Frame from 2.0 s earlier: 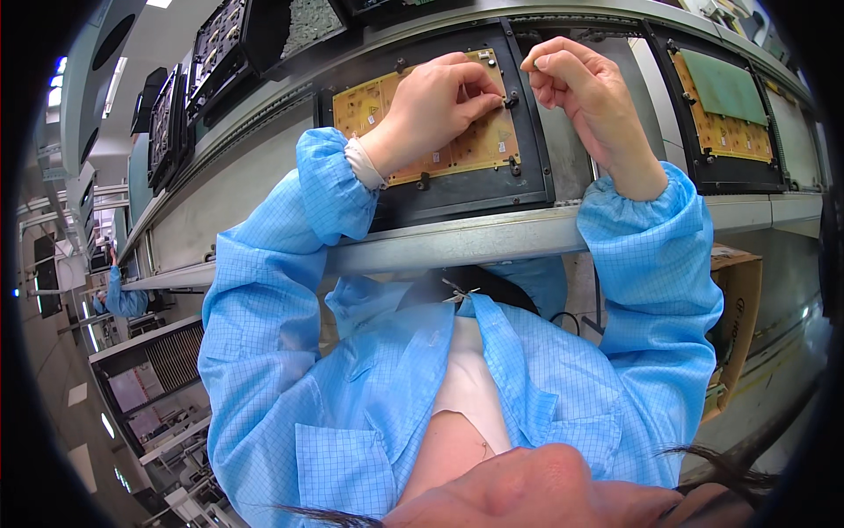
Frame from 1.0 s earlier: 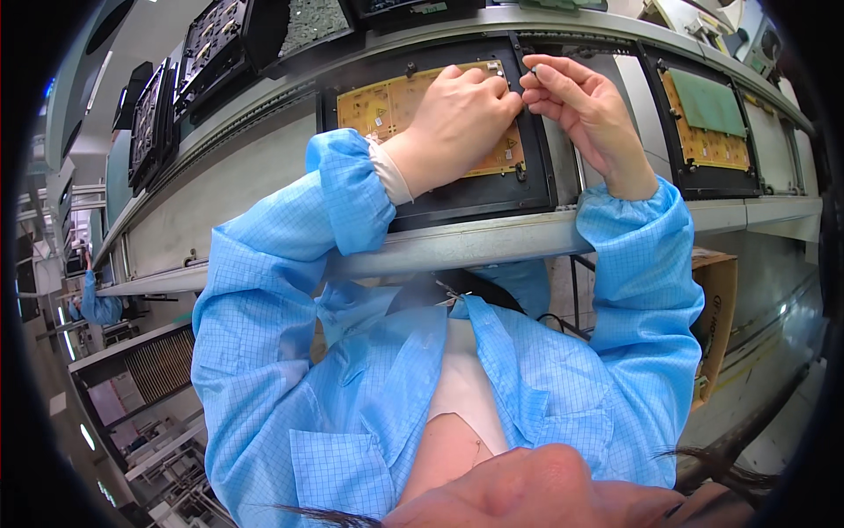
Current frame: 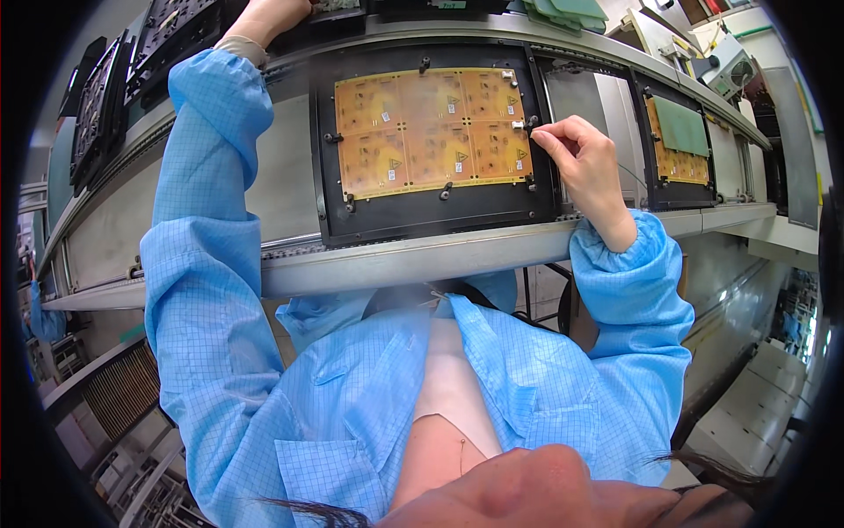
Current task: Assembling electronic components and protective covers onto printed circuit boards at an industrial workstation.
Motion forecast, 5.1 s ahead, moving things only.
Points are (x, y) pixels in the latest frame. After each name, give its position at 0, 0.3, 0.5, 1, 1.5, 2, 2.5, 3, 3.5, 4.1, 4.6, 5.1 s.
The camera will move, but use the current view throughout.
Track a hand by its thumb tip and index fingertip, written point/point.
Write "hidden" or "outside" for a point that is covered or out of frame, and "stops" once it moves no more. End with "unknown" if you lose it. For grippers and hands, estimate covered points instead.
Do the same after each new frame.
left hand: (309, 4)/(310, 1) (309, 4)/outside (307, 4)/outside (312, 0)/outside outside outside outside outside (313, 17)/(322, 14) (361, 121)/(377, 114) (359, 134)/(370, 124) (348, 130)/(360, 120)
right hand: (538, 134)/(542, 132) (540, 132)/(543, 131) (542, 134)/(547, 132) (549, 131)/(560, 134) (552, 130)/(558, 129) (545, 127)/(552, 130) (543, 128)/(554, 138) (545, 127)/(558, 135) (543, 126)/(560, 134) (555, 125)/(566, 134) (566, 123)/(574, 130) (546, 130)/(546, 138)

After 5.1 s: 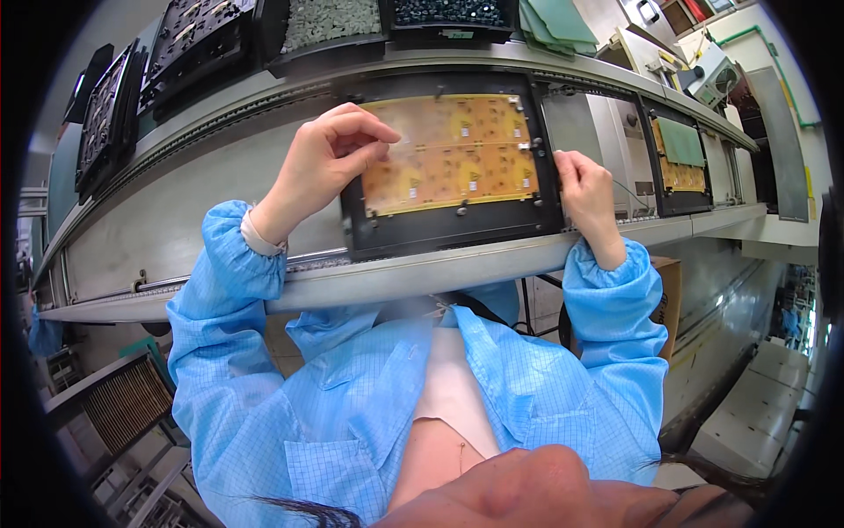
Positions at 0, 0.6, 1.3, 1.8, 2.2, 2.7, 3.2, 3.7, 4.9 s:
small dark capacitor: hidden (467, 151) (434, 172) (439, 173) (473, 157) (471, 158) (464, 158) (457, 157) (457, 157)
small white connector: (394, 143) (381, 143) hidden hidden (394, 138) (379, 130) (363, 123) (356, 134) (383, 107)
left hand: (381, 148)/(394, 139) (374, 149)/(384, 141) (431, 178)/(431, 173) (432, 177)/(430, 171) (400, 143)/(410, 135) (394, 136)/(399, 129) (376, 132)/(385, 118) (362, 139)/(372, 125) (378, 108)/(373, 106)
right hand: (561, 151)/(559, 159) (482, 160)/(486, 147) (444, 182)/(453, 166) (464, 175)/(456, 160) (501, 158)/(494, 147) (499, 159)/(493, 151) (501, 164)/(487, 154) (480, 8)/(473, 5) (428, 5)/(429, 9)

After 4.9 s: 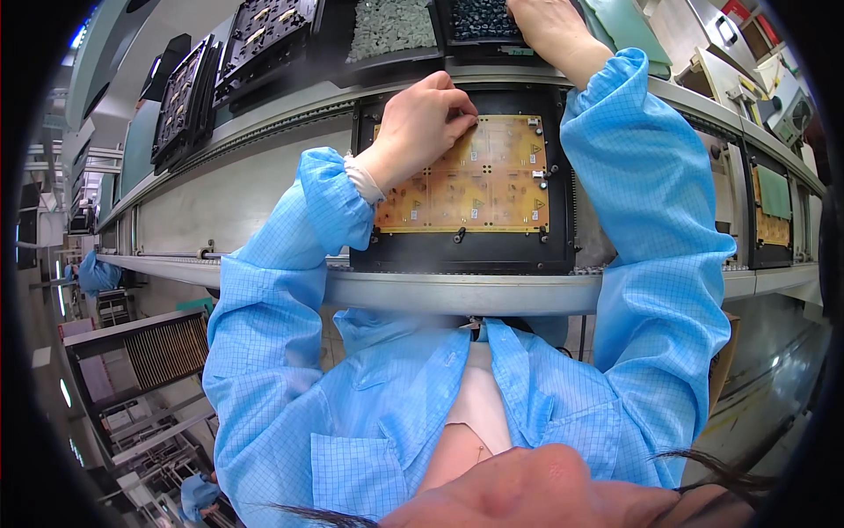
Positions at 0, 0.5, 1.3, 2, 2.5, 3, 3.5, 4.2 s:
small dark capacitor: hidden hidden (528, 76) (497, 113) (494, 123) (499, 125) stops
small white connector: hidden hidden hidden hidden (378, 66) (359, 72) (375, 88) (397, 109)
left hand: (471, 120)/(467, 117) (478, 122)/(473, 120) (413, 40)/(412, 37) (409, 33)/(415, 31) (409, 69)/(415, 61) (409, 69)/(407, 66) (407, 67)/(410, 66) (425, 115)/(431, 109)
right hand: (523, 16)/(524, 20) (522, 18)/(521, 22) (548, 78)/(536, 80) (532, 116)/(522, 113) (534, 125)/(529, 119) (538, 128)/(534, 120) (539, 124)/(538, 116) (534, 39)/(531, 32)

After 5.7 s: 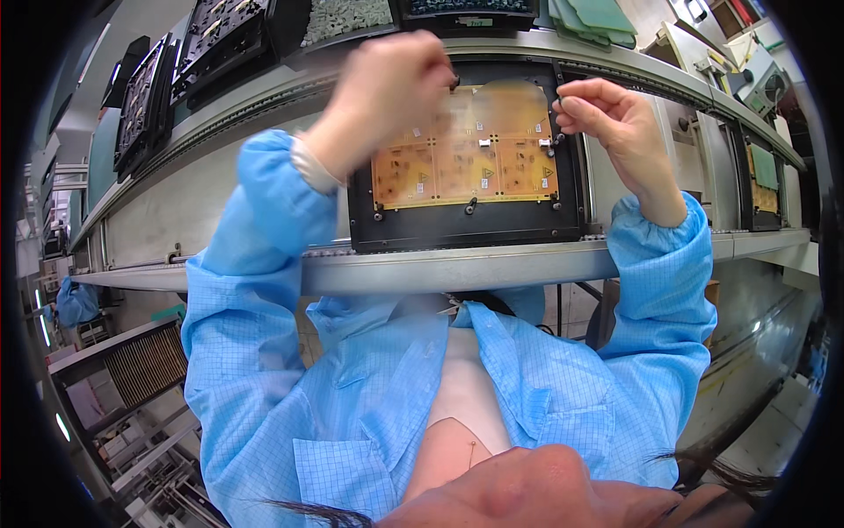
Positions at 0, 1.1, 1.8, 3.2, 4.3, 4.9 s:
small dark capacitor: (558, 99) (505, 149) (514, 148) (525, 152) stops
small white connector: hidden hidden hidden (404, 72) (451, 92) (449, 93)
small dark capacitor: hidden hidden hidden hidden (482, 49) (489, 69)
left hand: (433, 68)/(426, 60) (377, 10)/(373, 9) outside (418, 83)/(421, 75) (443, 91)/(438, 91) (433, 54)/(430, 47)
right hand: (569, 103)/(553, 91) (537, 155)/(531, 148) (549, 154)/(544, 146) outside (484, 56)/(479, 48) (498, 77)/(486, 66)

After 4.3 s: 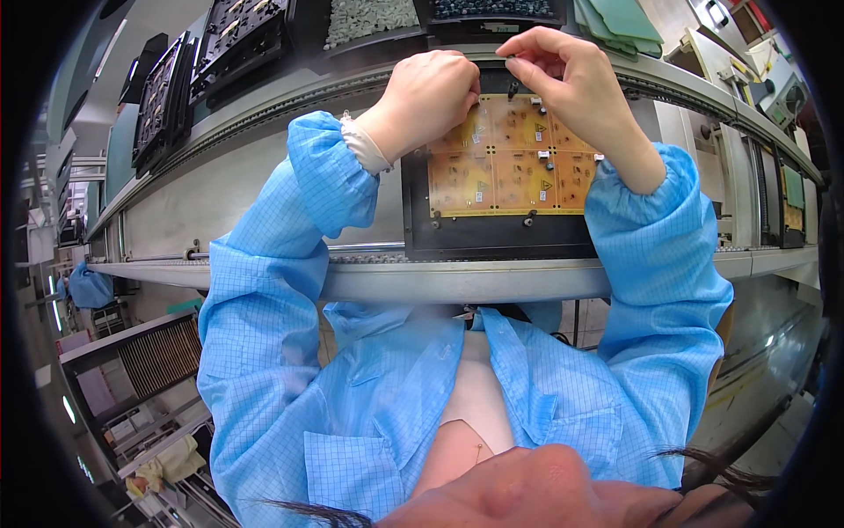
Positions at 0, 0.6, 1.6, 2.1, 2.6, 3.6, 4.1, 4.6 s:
small dark capacitor: (508, 57) (514, 78) (473, 105) (475, 108) (473, 108) (464, 111) stops
small white connector: hidden hidden hidden hidden hidden (399, 39) (461, 110) (469, 141)
left hand: (468, 96)/(463, 95) (459, 58)/(456, 51) (382, 12)/(379, 12) (384, 12)/(381, 12) (384, 10)/(382, 9) (386, 45)/(394, 33) (449, 114)/(459, 108) (463, 139)/(462, 138)
right hand: (510, 62)/(505, 53) (524, 84)/(512, 72) (521, 105)/(523, 99) (529, 105)/(533, 99) (524, 105)/(534, 100) outside (499, 46)/(493, 48) (517, 105)/(509, 102)

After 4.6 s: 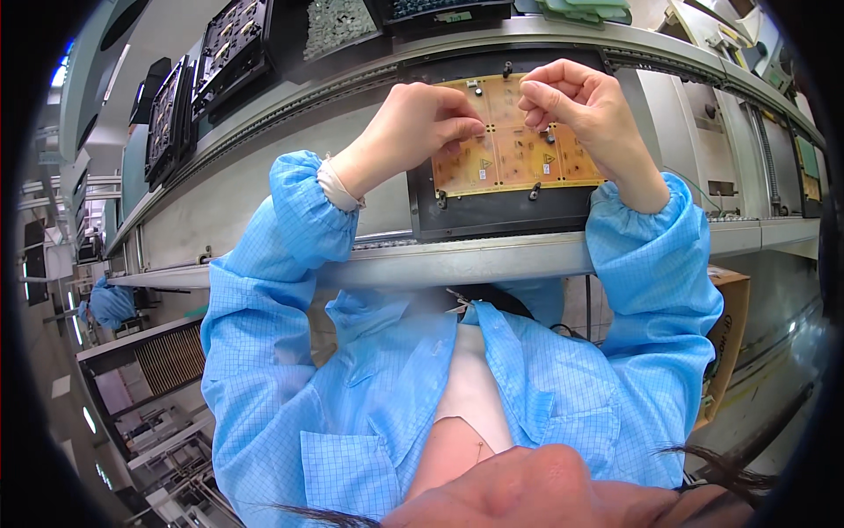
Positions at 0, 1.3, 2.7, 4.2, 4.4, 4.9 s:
black carrier with yellow circuit board panel: (522, 129) (522, 129) (519, 130) (544, 115) (544, 115) (576, 108)
small white connector: (483, 131) (486, 128) (517, 120) stops
small dark capacitor: (522, 83) (507, 88) (488, 123) (532, 125) (538, 128) (566, 124)
left hand: (477, 128)/(476, 127) (477, 129)/(473, 121) (427, 80)/(419, 77) (442, 89)/(422, 74) (451, 88)/(429, 72) (478, 80)/(451, 64)
right hand: (530, 87)/(521, 86) (515, 92)/(508, 89) (495, 122)/(496, 120) (542, 125)/(530, 105) (550, 125)/(539, 102) (579, 123)/(568, 100)

